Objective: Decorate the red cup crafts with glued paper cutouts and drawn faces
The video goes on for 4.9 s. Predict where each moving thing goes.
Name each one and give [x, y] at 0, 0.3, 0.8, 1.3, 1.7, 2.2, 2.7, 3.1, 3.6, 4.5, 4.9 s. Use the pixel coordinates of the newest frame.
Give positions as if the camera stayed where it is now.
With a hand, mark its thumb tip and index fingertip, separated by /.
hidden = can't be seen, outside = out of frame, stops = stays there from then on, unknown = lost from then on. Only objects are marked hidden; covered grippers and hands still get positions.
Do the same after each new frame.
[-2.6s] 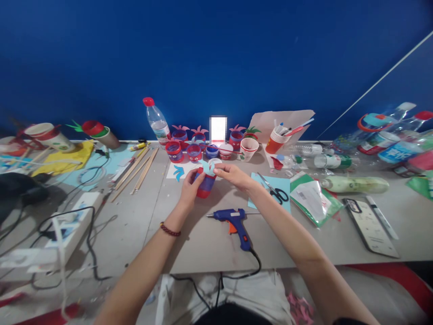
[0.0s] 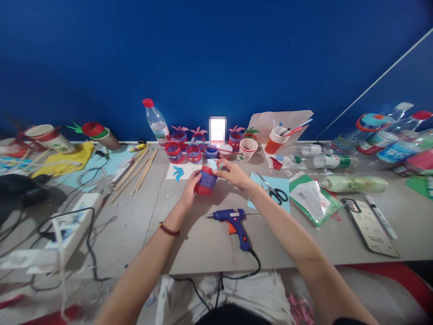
red and blue cup craft with a light blue cutout: [206, 181] [207, 177] [196, 172] [213, 173] [227, 164] [228, 168] [228, 172] [224, 178] [219, 179] stops
blue hot glue gun: [233, 222] [233, 222] [233, 222] [233, 222] [233, 222] [232, 219] [206, 219] [168, 212] [147, 207] [139, 210] [139, 210]
left hand: [201, 173]/[203, 172] [204, 175]/[201, 170] [205, 178]/[189, 166] [214, 188]/[204, 172] [242, 226]/[245, 222] [252, 262]/[251, 247] [216, 260]/[227, 247] [167, 253]/[188, 232] [150, 239]/[161, 222] [211, 170]/[210, 175] [204, 142]/[204, 139]
right hand: [211, 172]/[217, 173] [216, 164]/[215, 160] [210, 168]/[214, 160] [209, 174]/[213, 158] [227, 165]/[224, 151] unknown

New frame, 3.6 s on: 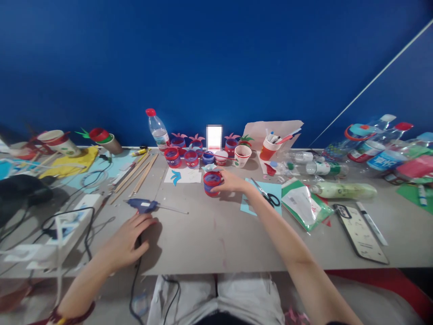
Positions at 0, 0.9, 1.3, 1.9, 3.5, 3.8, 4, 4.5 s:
red and blue cup craft with a light blue cutout: [213, 183] [211, 180] [211, 180] [210, 179] [190, 168] stops
large white paper sheet: [271, 132] [271, 132] [271, 132] [267, 132] [269, 95] [289, 83] [307, 72] [225, 122]
left hand: [145, 240]/[156, 224] [203, 173]/[202, 178] [200, 148]/[200, 145] [210, 188]/[205, 148] [194, 171]/[188, 143] [197, 166]/[186, 140] [203, 152]/[190, 129] [198, 143]/[199, 143]
right hand: [211, 191]/[211, 171] [231, 153]/[233, 166] [239, 152]/[233, 152] [259, 123]/[256, 118] [297, 85]/[294, 82] unknown

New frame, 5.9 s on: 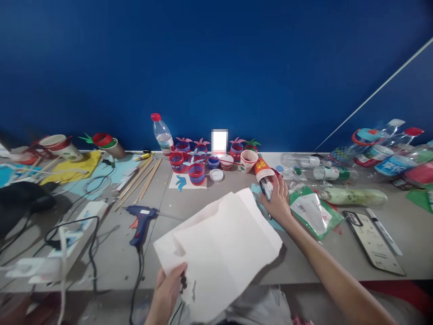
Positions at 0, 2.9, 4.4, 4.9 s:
large white paper sheet: [220, 250] [218, 246] [233, 195] hidden
black-handled scissors: [271, 203] [271, 203] [284, 207] [248, 241]
orange paper cup with pens: [264, 172] [265, 149] stops
left hand: [185, 262]/[185, 249] [193, 260]/[189, 256] [202, 201]/[203, 195] unknown
right hand: [261, 192]/[275, 175] [259, 142]/[263, 139] [282, 209]/[286, 211] [255, 251]/[253, 247]

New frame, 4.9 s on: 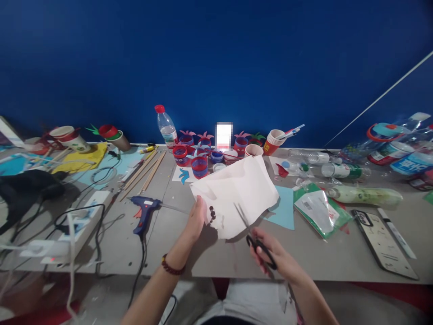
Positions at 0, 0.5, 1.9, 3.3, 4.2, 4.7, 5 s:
large white paper sheet: hidden hidden [255, 182] [258, 185] [264, 183] stops
black-handled scissors: [250, 235] [233, 240] [230, 215] [239, 216] stops
right hand: [256, 245]/[255, 241] [230, 243]/[233, 245] [230, 218]/[229, 229] [240, 219]/[231, 230] stops

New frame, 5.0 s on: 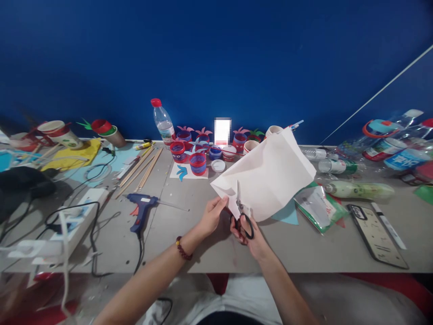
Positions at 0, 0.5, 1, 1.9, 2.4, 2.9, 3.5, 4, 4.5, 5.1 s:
large white paper sheet: [266, 177] [265, 180] [265, 178] [266, 186] [269, 189] [271, 190] [272, 187] [272, 192] [274, 197] [269, 202]
left hand: [231, 196]/[232, 208] [227, 194]/[225, 207] [231, 196]/[229, 211] [227, 192]/[218, 207] [230, 197]/[231, 209] [232, 197]/[227, 211] [230, 197]/[227, 211] [230, 196]/[224, 210] [230, 197]/[223, 210] [226, 195]/[218, 207]
right hand: [240, 214]/[232, 226] [236, 214]/[234, 226] [240, 214]/[233, 226] [235, 218]/[237, 225] [238, 215]/[236, 224] [236, 217]/[237, 223] [232, 218]/[233, 220] [235, 218]/[236, 222] [235, 218]/[236, 224] [232, 222]/[235, 227]

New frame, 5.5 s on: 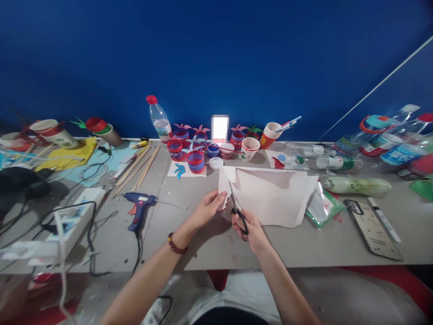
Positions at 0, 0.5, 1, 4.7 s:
large white paper sheet: [267, 195] [277, 204] [279, 207] [274, 235]
left hand: [228, 191]/[224, 205] [228, 193]/[219, 205] [228, 193]/[217, 206] [232, 180]/[222, 185]

